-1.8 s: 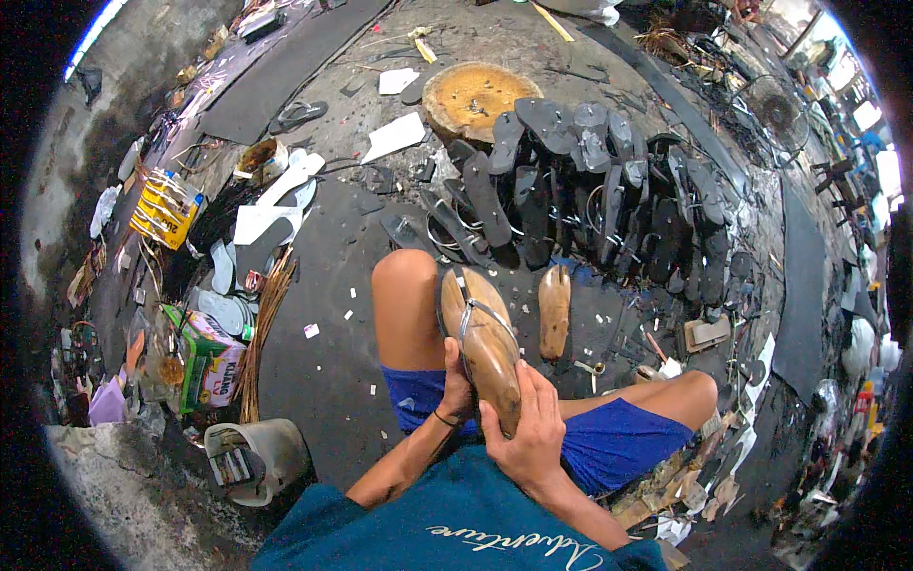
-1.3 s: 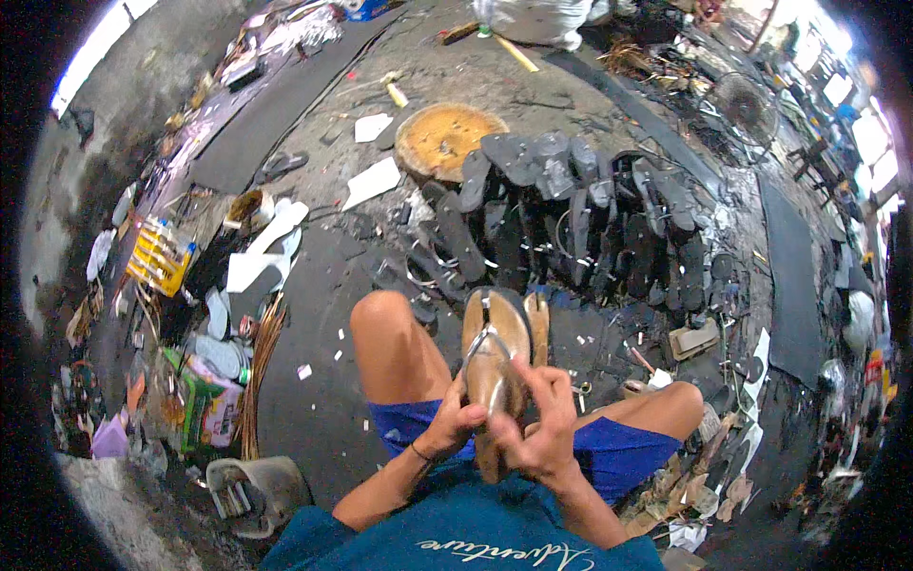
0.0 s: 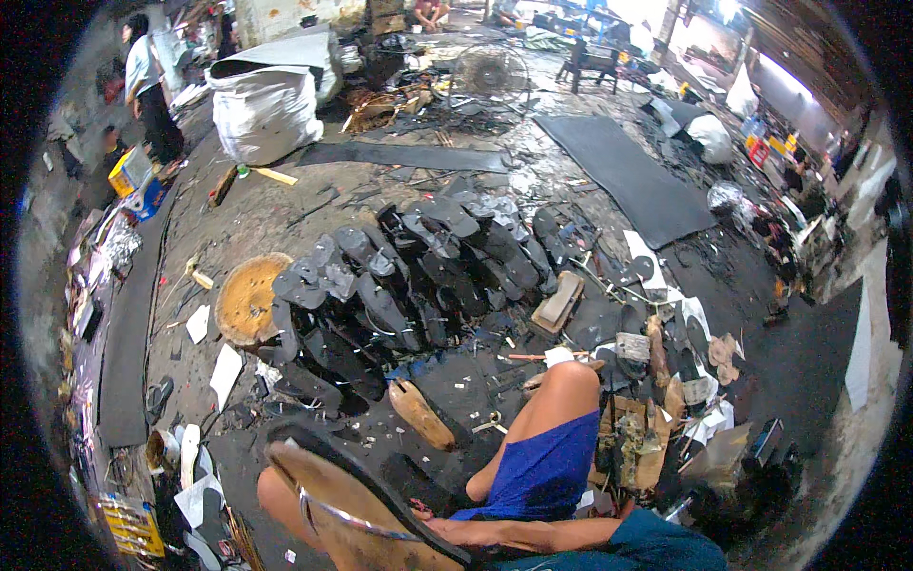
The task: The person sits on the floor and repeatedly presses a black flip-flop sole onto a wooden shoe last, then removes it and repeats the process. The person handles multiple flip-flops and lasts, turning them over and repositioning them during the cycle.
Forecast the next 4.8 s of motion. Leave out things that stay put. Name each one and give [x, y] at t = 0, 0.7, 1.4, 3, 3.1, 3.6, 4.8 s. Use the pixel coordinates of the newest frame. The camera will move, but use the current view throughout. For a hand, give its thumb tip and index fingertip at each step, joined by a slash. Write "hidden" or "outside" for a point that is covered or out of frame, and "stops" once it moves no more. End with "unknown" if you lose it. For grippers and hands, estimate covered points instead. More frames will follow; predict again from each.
wooden shoe last: [349, 514] [454, 494] [497, 503] [413, 429] [445, 438] [469, 419] [469, 419]
black flip-flop with silver straps: [374, 492] [443, 477] [480, 492] [380, 424] [351, 407] [430, 426] [294, 531]
left hand: [369, 511]/[347, 487] [421, 504]/[430, 503] [452, 555]/outside [345, 417]/[376, 392] [311, 388]/[350, 368] [405, 399]/[433, 394] [418, 549]/[413, 514]
right hand: [417, 523]/[414, 531] [504, 500]/[457, 490] [553, 504]/[499, 497] [432, 474]/[442, 424] [473, 465]/[471, 427] [420, 379]/[413, 357] [477, 544]/[424, 513]

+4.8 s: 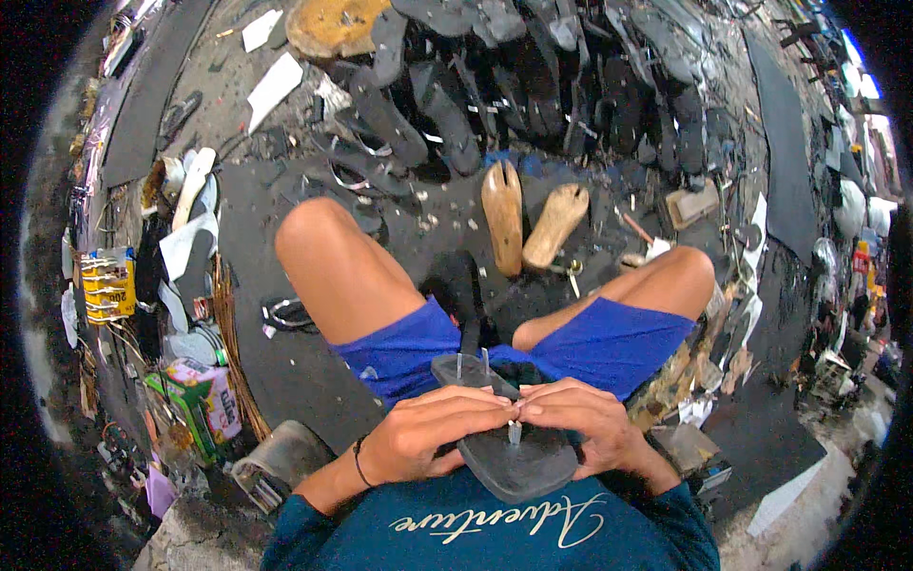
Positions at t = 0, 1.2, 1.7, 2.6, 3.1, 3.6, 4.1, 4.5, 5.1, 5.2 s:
wooden shoe last: [555, 226] [546, 201] [472, 346] [443, 237] [444, 297] [413, 329] [461, 323] [586, 371] [587, 413] [590, 412]
black flip-flop with silver straps: [502, 428] [443, 302] [416, 280] [408, 236] [449, 250] [442, 314] [415, 294] [545, 313] [557, 378] [558, 378]
left hand: [482, 447]/[507, 406] [445, 295]/[459, 258] [362, 275]/[440, 243] [407, 257]/[423, 239] [464, 254]/[449, 219] [459, 288]/[422, 236] [481, 377]/[411, 278] [541, 395]/[507, 320] [519, 424]/[506, 441] [512, 430]/[502, 449]
right hand: [543, 457]/[524, 411] [542, 237]/[567, 213] [498, 406]/[522, 344] [460, 369]/[499, 304] [453, 390]/[502, 314] [458, 381]/[435, 353] [504, 382]/[515, 322] [563, 434]/[538, 327] [626, 429]/[571, 391] [631, 431]/[573, 389]

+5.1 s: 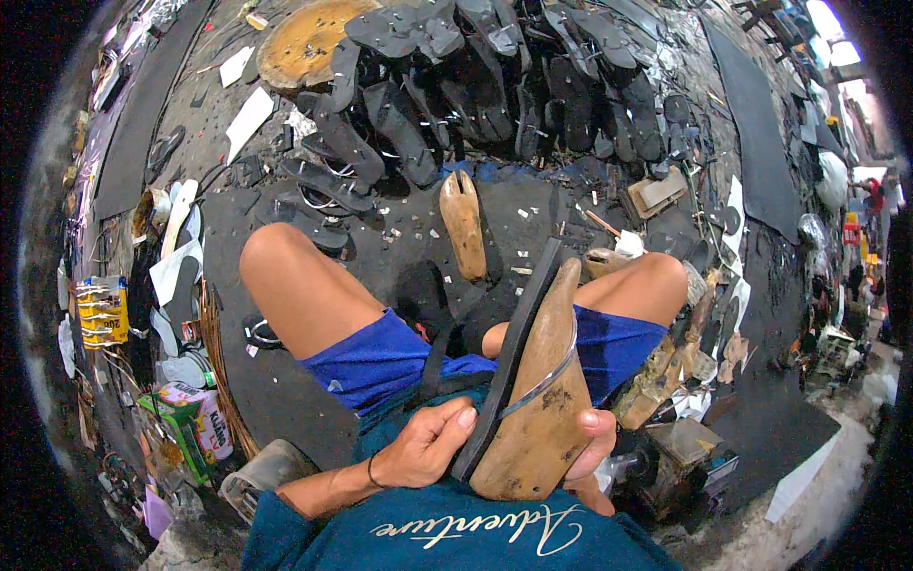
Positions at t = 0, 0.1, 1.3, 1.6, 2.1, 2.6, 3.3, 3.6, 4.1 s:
wooden shoe last: [539, 397] [540, 395] [498, 311] [434, 306] [497, 191] [511, 202] stops
black flip-flop with silver straps: [506, 364] [505, 362] [467, 288] [344, 246] [276, 311] [251, 317] stops
black flip-flop with silver straps: [311, 228] [311, 228] [311, 228] [311, 228] [311, 228] [323, 198] [460, 431] [451, 428] [426, 328]
left hand: [472, 413]/[463, 434] [464, 420]/[459, 442] [434, 382]/[420, 315] [265, 268]/[293, 225] [266, 336]/[284, 330] [219, 325]/[214, 311] [451, 458]/[458, 411] [450, 463]/[442, 430] [440, 344]/[450, 296]
right hand: [594, 417]/[530, 381] [597, 417]/[530, 378] [470, 364]/[495, 300] [480, 343]/[484, 268] [487, 214]/[492, 189] [359, 239]/[356, 213] [504, 460]/[463, 415] [489, 457]/[462, 423] [510, 223]/[523, 209]

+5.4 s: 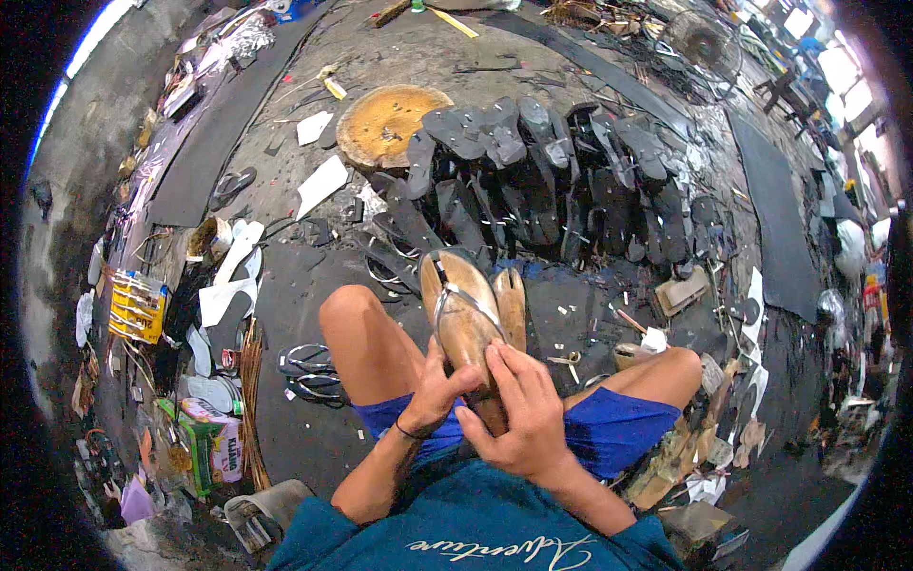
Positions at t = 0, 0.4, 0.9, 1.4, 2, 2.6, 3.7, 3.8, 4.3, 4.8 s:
wooden shoe last: [465, 328] [443, 353] [462, 429] [454, 400] [544, 405] [561, 455] [509, 392] [501, 358] [562, 354] [549, 325]
black flip-flop with silver straps: [459, 307] [444, 321] [494, 390] [484, 361] [524, 368] [537, 419] [483, 357] [463, 347] [450, 304] [475, 301]
left hand: [477, 376]/[462, 327] [407, 373]/[455, 345] [417, 497]/[459, 405] [422, 477]/[435, 386] [497, 410]/[483, 380] [500, 469]/[490, 490] [461, 426]/[453, 367] [437, 372]/[455, 320] [406, 260]/[472, 255] [462, 349]/[469, 342]
right hand: [478, 399]/[502, 340] [474, 447]/[511, 360] [507, 439]/[486, 447] [483, 431]/[480, 419] [559, 458]/[525, 381] [610, 471]/[551, 440] [490, 429]/[516, 376] [503, 415]/[514, 369] [570, 382]/[585, 353] [493, 270]/[496, 241]

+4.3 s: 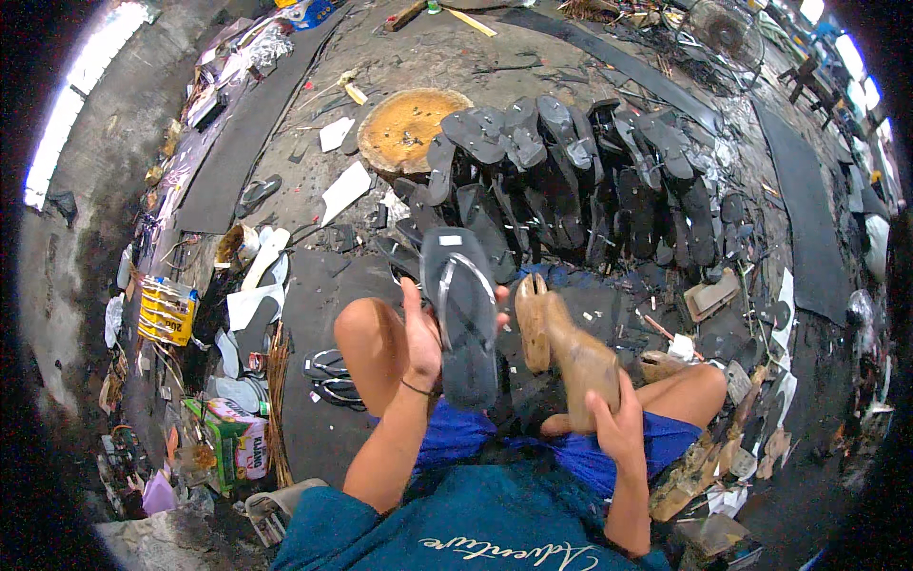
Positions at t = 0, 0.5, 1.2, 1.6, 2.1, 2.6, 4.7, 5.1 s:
wooden shoe last: [582, 364] [576, 334] stops
wooden shoe last: [532, 323] [532, 323] [532, 323] [532, 323] [532, 323] [530, 317] [493, 455] [498, 420]
black flip-flop with silver straps: [462, 317] [483, 312] [358, 321] [320, 322] stops
black flip-flop with silver straps: [399, 257] [399, 257] [418, 264] [467, 441] [474, 472] [460, 423] [524, 412] [520, 370]
left hand: [418, 273]/[487, 265] [476, 361]/[484, 353] [328, 318]/[304, 301] [477, 470]/[478, 423] [463, 498]/[479, 468] [457, 407]/[455, 385] [429, 523]/[470, 419] [466, 507]/[457, 391]
right hand: [587, 395]/[605, 364] [510, 279]/[514, 250] [471, 322]/[474, 299] [523, 468]/[524, 423] [516, 495]/[498, 468] [518, 336]/[542, 309] [523, 476]/[495, 482] [506, 454]/[503, 423]

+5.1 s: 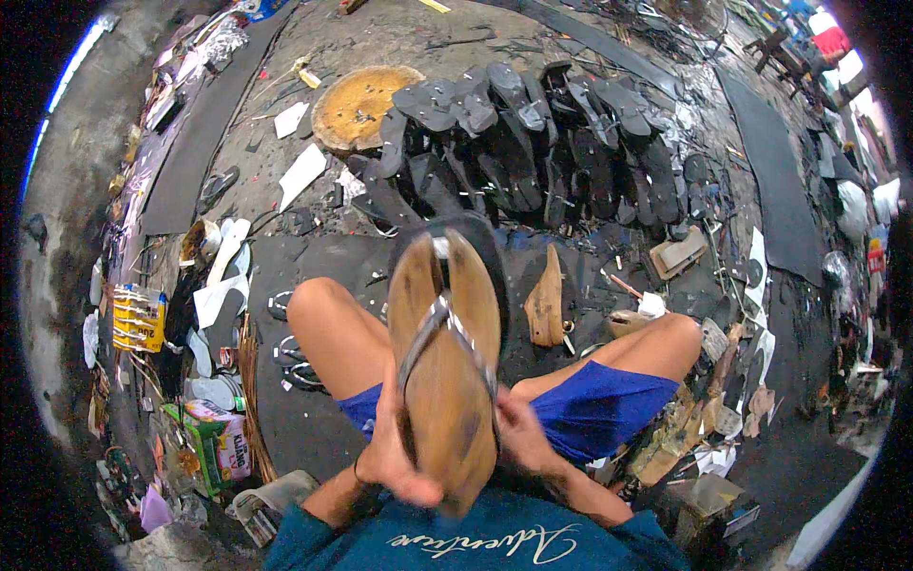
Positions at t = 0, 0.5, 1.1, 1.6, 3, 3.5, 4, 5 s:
wooden shoe last: [447, 371] [521, 374] [551, 439] [566, 423] [484, 347] [452, 279] stops
black flip-flop with silver straps: [478, 328] [489, 337] [519, 407] [534, 384] [395, 289] [449, 339] [320, 410] [313, 383]
black flip-flop with silver straps: [442, 203] [442, 203] [442, 203] [442, 203] [442, 203] [442, 203] [442, 203] [468, 469]
left hand: [432, 476]/[416, 357] [505, 416]/[466, 329] [470, 460]/[460, 482] [478, 440]/[474, 458] [371, 266]/[416, 255] [420, 323]/[459, 316] [319, 407]/[317, 416] [455, 486]/[460, 448]
right hand: [476, 421]/[470, 390] [532, 458]/[485, 376] [595, 469]/[548, 421] [612, 478]/[543, 394] [502, 372]/[509, 348] [472, 288]/[462, 264] [449, 262]/[462, 242] [503, 484]/[473, 443]

